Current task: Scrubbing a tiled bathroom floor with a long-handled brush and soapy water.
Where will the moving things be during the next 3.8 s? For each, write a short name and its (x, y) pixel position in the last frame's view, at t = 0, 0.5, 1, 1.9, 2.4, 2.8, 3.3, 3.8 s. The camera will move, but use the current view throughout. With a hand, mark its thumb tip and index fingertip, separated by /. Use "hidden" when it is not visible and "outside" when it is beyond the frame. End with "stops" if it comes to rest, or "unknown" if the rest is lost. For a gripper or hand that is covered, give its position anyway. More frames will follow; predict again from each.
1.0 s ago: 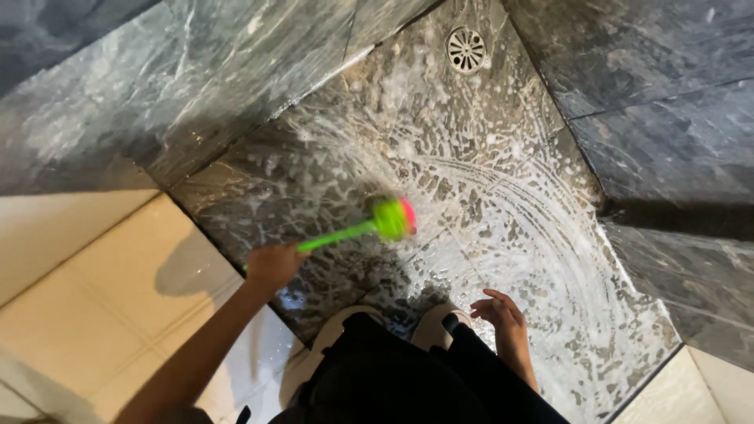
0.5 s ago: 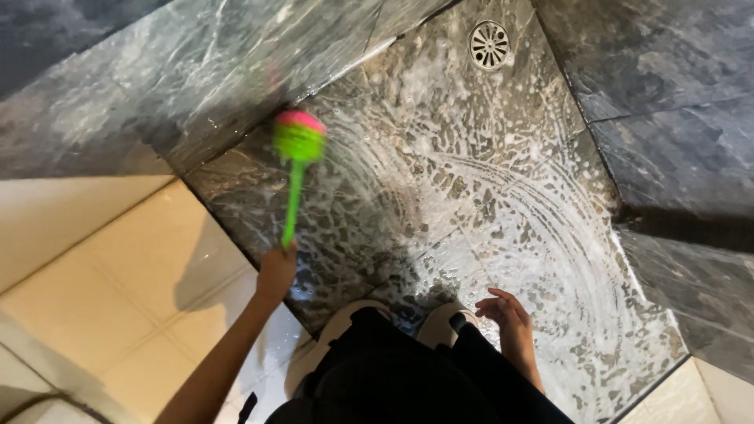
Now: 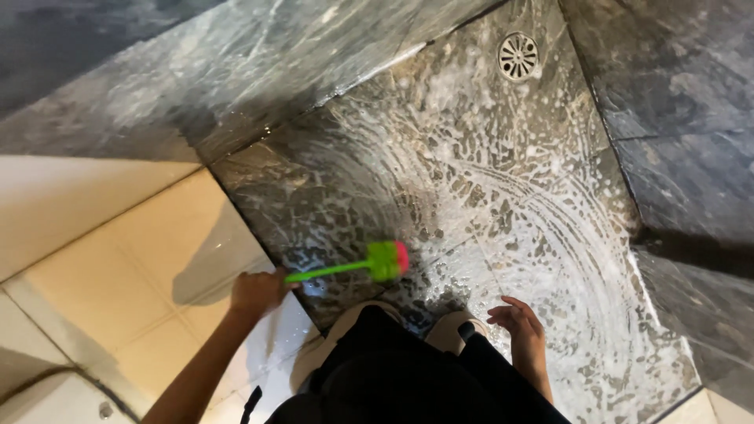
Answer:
green long-handled brush with pink tip: (344, 267) (236, 230) (300, 254) (352, 118) (295, 153) (473, 192) (418, 164) (457, 244)
left hand: (297, 279)/(280, 277) (235, 296)/(223, 305) (253, 287)/(233, 294) (324, 164)/(310, 177) (272, 194)/(254, 209) (428, 187)/(424, 179) (385, 178)/(371, 177) (434, 271)/(422, 269)
right hand: (515, 309)/(503, 298) (512, 302)/(499, 292) (509, 302)/(496, 292) (517, 298)/(503, 291) (510, 325)/(496, 318) (518, 348)/(505, 339) (511, 364)/(500, 354) (486, 332)/(485, 313)

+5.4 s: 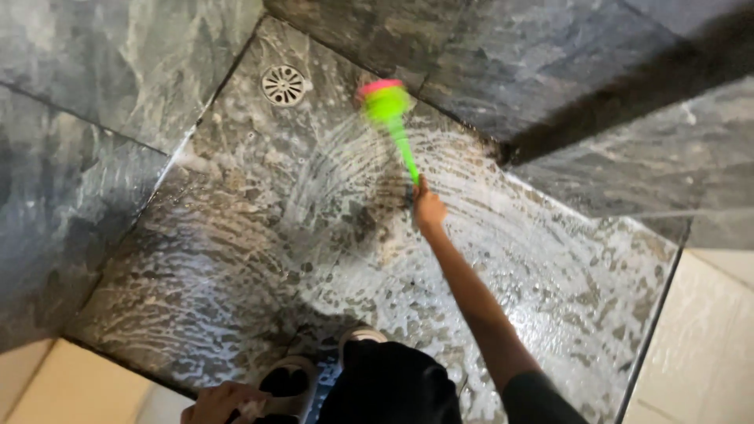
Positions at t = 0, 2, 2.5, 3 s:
green long-handled brush with pink tip: (403, 146) (274, 173) (198, 177) (209, 220)
right hand: (406, 192)/(409, 179) (341, 188)/(317, 169) (268, 178)/(248, 160) (269, 190)/(250, 181)

